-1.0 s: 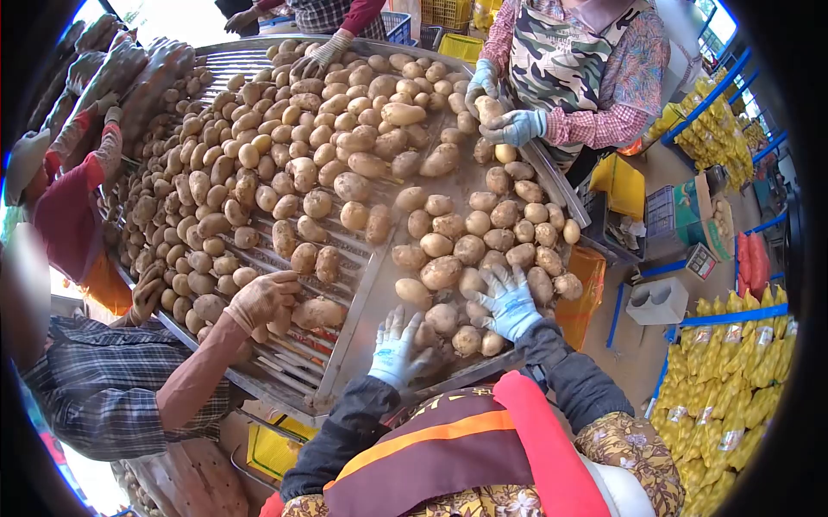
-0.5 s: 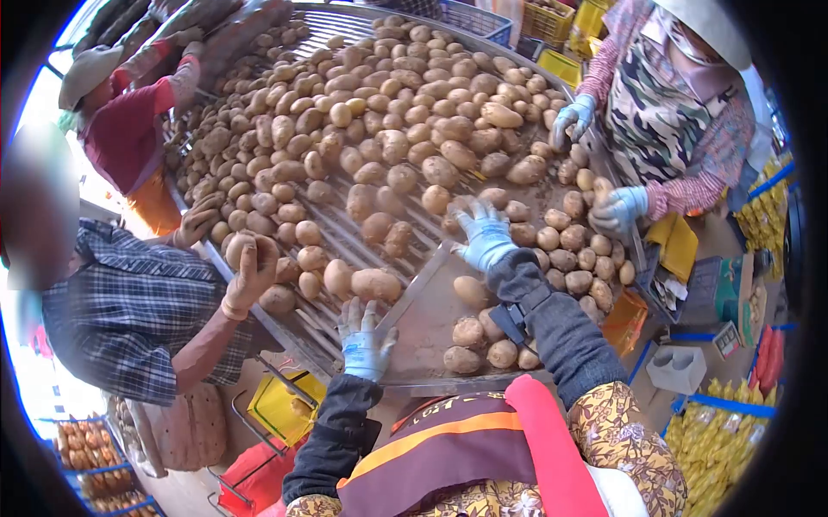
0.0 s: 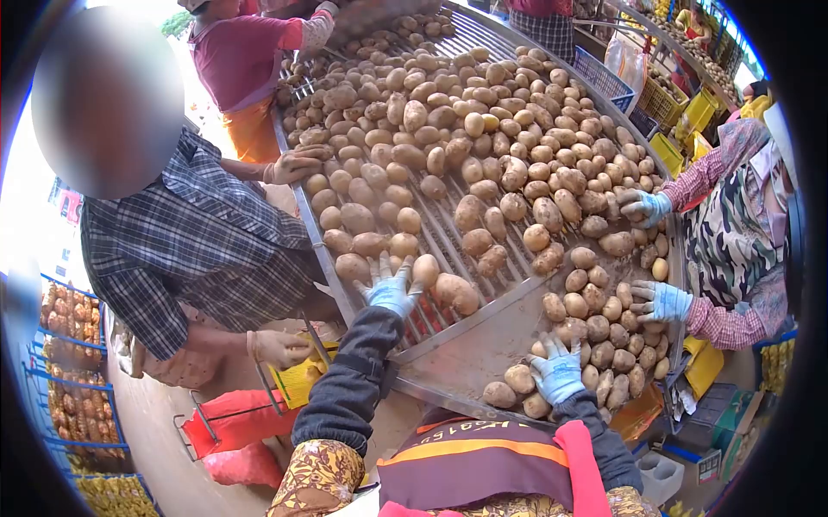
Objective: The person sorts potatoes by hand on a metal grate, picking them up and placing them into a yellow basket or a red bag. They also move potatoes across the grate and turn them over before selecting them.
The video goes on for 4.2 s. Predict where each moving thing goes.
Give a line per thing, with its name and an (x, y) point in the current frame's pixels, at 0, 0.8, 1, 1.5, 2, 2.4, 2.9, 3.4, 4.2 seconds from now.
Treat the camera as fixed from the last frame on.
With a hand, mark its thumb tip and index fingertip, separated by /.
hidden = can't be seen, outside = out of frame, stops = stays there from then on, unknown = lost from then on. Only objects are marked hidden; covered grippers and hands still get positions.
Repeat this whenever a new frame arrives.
large oblong potato: (457, 293) (518, 355) (519, 351) (515, 354) (515, 354) hidden hidden hidden hidden
smooth oval potato: (424, 271) (499, 333) (505, 330) (505, 330) (505, 330) (505, 330) hidden hidden hidden
bunch of brown potatoes: (479, 181) (479, 181) (479, 181) (479, 181) (486, 170) (487, 162) (512, 249) (504, 342) (482, 342)
round pale potato: hidden hidden hidden hidden (484, 122) (472, 107) (497, 149) stops
left hand: (422, 288)/(399, 256) (501, 378)/(502, 343) (508, 392)/(516, 360) (477, 280)/(474, 244) (459, 149)/(452, 131) (479, 141)/(471, 123) (500, 238)/(502, 210) (464, 371)/(482, 335) (456, 343)/(459, 321)
right hand: (530, 372)/(530, 358) (529, 378)/(532, 355) (525, 362)/(526, 335) (546, 266)/(552, 242) (512, 137)/(517, 119) (484, 113)/(493, 104) (516, 197)/(524, 183) (538, 336)/(549, 307) (474, 287)/(465, 262)

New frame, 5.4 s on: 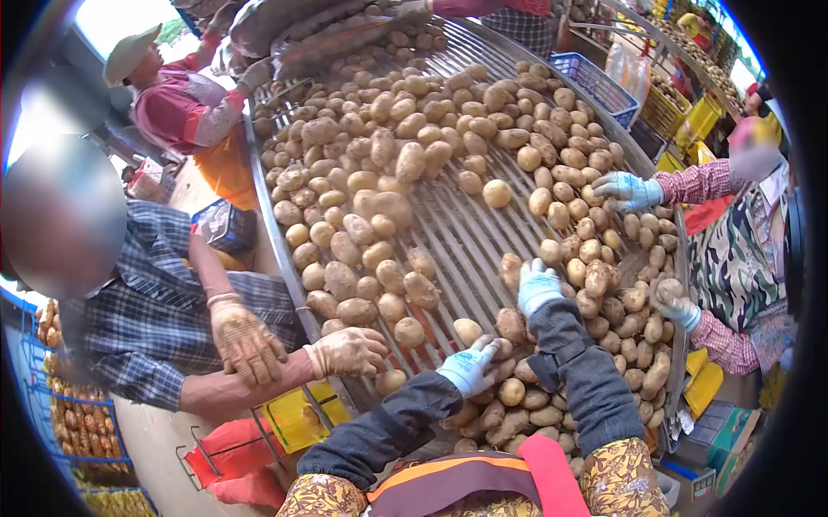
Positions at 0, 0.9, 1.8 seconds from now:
bunch of brown potatoes: (505, 381) (447, 440) (420, 463)
pair of small potatoes: hidden (376, 402) (366, 431)
left hand: (495, 370)/(497, 336) (378, 395)/(379, 375) (340, 416)/(366, 406)
right hand: (525, 286)/(526, 269) (446, 372)/(444, 349) (410, 418)/(405, 395)

